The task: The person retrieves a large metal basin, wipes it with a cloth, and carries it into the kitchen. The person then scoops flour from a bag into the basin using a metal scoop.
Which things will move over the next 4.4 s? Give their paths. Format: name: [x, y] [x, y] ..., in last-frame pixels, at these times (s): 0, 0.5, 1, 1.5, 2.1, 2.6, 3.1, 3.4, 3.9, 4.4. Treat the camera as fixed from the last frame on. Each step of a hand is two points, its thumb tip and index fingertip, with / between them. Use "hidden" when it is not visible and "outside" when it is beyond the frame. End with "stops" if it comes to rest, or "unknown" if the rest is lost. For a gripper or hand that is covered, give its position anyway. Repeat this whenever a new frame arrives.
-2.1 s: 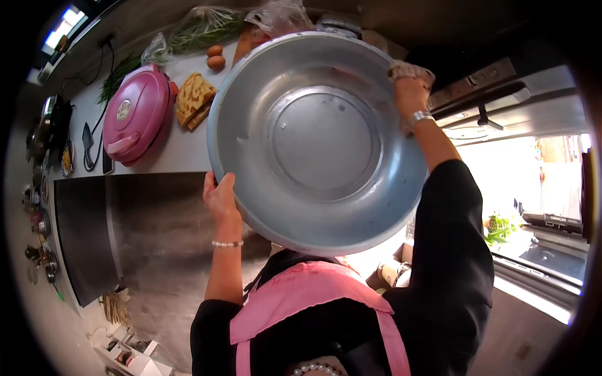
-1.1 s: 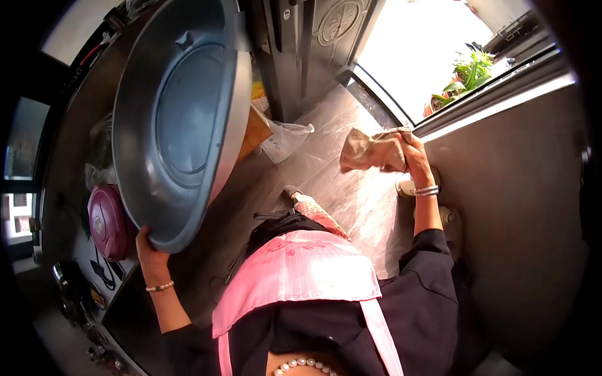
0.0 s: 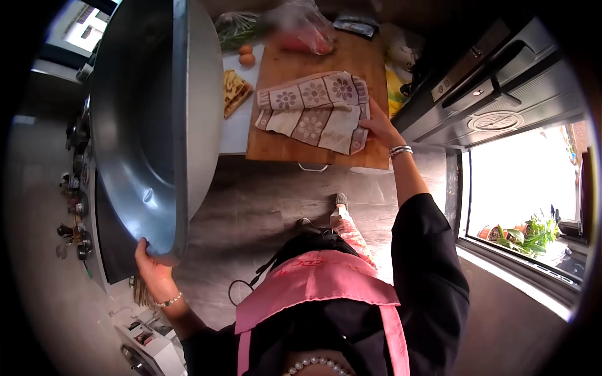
large metal basin: [155, 122] [185, 115] [184, 109] [244, 95] [317, 110] [311, 104] stops
floral patterned cloth: [313, 111] [318, 110] [312, 122] [349, 113] hidden hidden hidden hidden hidden hidden
dark metal door: [489, 94] [489, 94] [489, 94] [489, 94] [495, 84] [511, 145] [533, 196] [538, 209] [530, 50] [530, 50]
left hand: [140, 238]/[145, 232] [161, 239]/[155, 231] [173, 242]/[156, 233] [186, 212]/[186, 204] [242, 171]/[240, 167] [217, 182]/[226, 179] [391, 179]/[411, 172] [450, 150]/[461, 145] [476, 103]/[482, 100] [475, 82]/[476, 88]
right hand: [361, 116]/[362, 98] [290, 140]/[287, 134] [305, 77]/[304, 72] [352, 91]/[348, 79] [444, 60]/[444, 58] [477, 137]/[476, 134] [500, 213]/[500, 203] [505, 230]/[506, 218] [515, 149]/[519, 137] [461, 145]/[461, 143]

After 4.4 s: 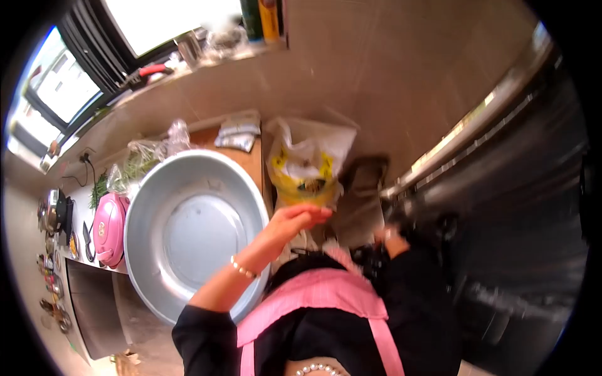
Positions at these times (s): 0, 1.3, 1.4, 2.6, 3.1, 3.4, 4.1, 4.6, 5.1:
white and yellow flour sack: [307, 164] [300, 154] [300, 155] [308, 144] [307, 143] [305, 142] [315, 146] [313, 149] [311, 153]
left hand: [315, 221]/[327, 218] [300, 149]/[291, 145] [298, 148]/[288, 145] [285, 116]/[277, 105] [271, 124]/[267, 114] [273, 126]/[269, 116] [279, 131]/[276, 121] [279, 136]/[274, 128] [279, 137]/[273, 129]
right hand: [369, 235]/[372, 230] [312, 149]/[309, 148] [311, 152]/[309, 153] [302, 153]/[304, 154] [308, 136]/[309, 137] [285, 141]/[285, 141] [322, 146]/[321, 145] [307, 154]/[308, 152] [291, 161]/[292, 160]

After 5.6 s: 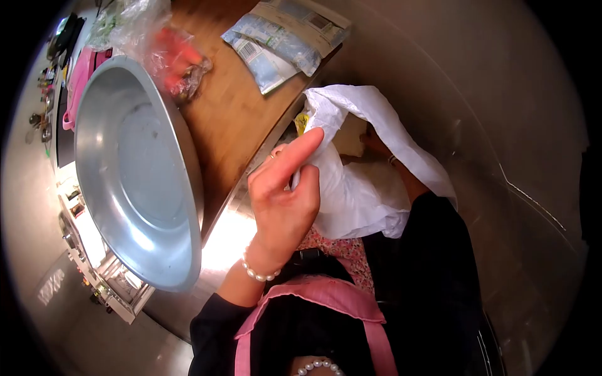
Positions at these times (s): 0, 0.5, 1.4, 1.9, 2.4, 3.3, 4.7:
white and yellow flour sack: [367, 160] [369, 141] [374, 153] [379, 147] [386, 159] [361, 163] [369, 174]
square metal scoop: hidden [362, 123] [386, 154] [394, 145] [390, 169] [423, 210] [101, 213]
left hand: [306, 168]/[314, 132] [366, 260]/[391, 256] [335, 254]/[346, 249] [356, 242]/[357, 234] [340, 293]/[348, 293] [316, 285]/[326, 285] [322, 291]/[318, 290]
right hand: [354, 128]/[359, 126] [379, 140]/[382, 147] [417, 177]/[418, 192] [428, 170]/[426, 186] [426, 194]/[424, 209] [465, 249]/[458, 267] [83, 210]/[80, 206]

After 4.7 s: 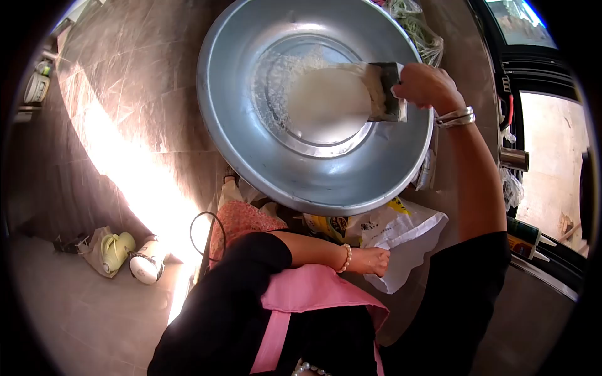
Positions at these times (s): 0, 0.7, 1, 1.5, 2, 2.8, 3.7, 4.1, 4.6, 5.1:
white and yellow flour sack: [386, 235] [381, 232] [395, 239] [415, 249] [412, 245] [396, 233] [393, 228] [404, 230] [416, 241] [419, 244]
square metal scoop: [374, 92] [393, 115] [425, 155] [421, 262] [379, 215] hidden hidden [370, 200] [386, 218] [392, 235]
left hand: [374, 271]/[371, 270] [378, 272]/[375, 270] [375, 266]/[375, 264] [383, 265]/[386, 266] [382, 272]/[389, 272] [377, 266]/[383, 266] [376, 255]/[381, 256] [384, 262]/[390, 263] [391, 268]/[399, 269] [392, 266]/[397, 267]
right hand: [400, 88]/[414, 97] [417, 126]/[421, 146] [438, 182]/[425, 195] [428, 279]/[419, 289] [377, 224]/[376, 225] [368, 220]/[367, 218] [355, 213]/[354, 211] [371, 213]/[367, 214] [385, 234]/[381, 234] [393, 256]/[388, 259]

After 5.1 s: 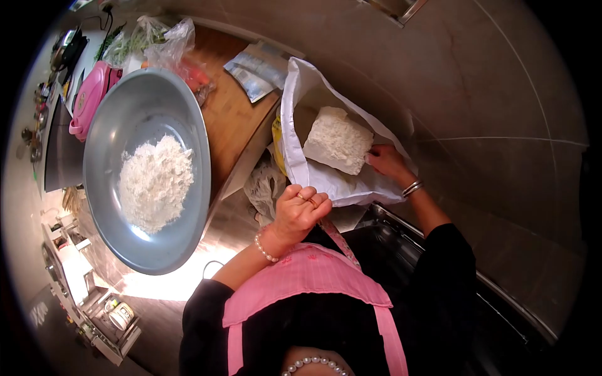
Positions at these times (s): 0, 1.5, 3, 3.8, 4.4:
white and yellow flour sack: [334, 141] [298, 148] [277, 201] [265, 199] [314, 188]
square metal scoop: [339, 141] [357, 150] [92, 208] [134, 190] [319, 142]
left hand: [321, 209]/[327, 204] [296, 215]/[298, 211] [305, 237]/[303, 239] [306, 237]/[303, 236] [304, 229]/[309, 225]
right hand: [367, 157]/[371, 162] [400, 169]/[403, 179] [79, 203]/[77, 192] [147, 180]/[175, 184] [387, 159]/[394, 179]

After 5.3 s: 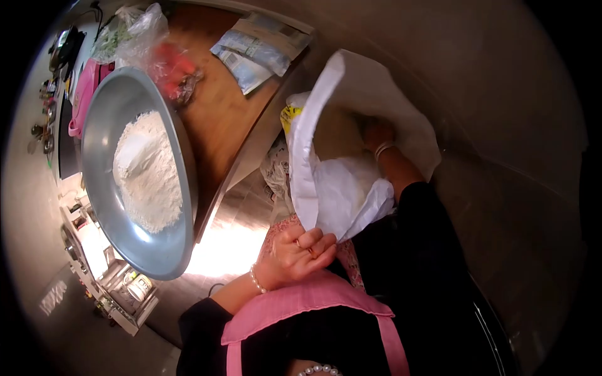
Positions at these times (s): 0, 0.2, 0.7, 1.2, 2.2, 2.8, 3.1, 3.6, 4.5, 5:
white and yellow flour sack: [353, 150] [339, 136] [328, 132] [322, 133] [323, 145] [301, 155] [308, 151] [279, 163] [241, 228] [244, 226]
square metal scoop: [356, 122] hidden hidden hidden [341, 120] [364, 137] [366, 138] [364, 151] [109, 202] [93, 224]
left hand: [322, 250]/[331, 245] [325, 231]/[333, 226] [310, 222]/[314, 217] [299, 232]/[306, 225] [296, 242]/[302, 243] [292, 245]/[292, 244] [288, 244]/[290, 243] [273, 236]/[274, 237] [268, 267]/[264, 268] [271, 264]/[269, 264]
right hand: [369, 134]/[369, 132] [359, 132]/[362, 130] [349, 139]/[353, 129] [331, 129]/[333, 111] [374, 140]/[381, 149] [405, 167]/[412, 174] [410, 169]/[417, 179] [425, 195]/[433, 213] [97, 197]/[104, 192] [77, 219]/[73, 213]

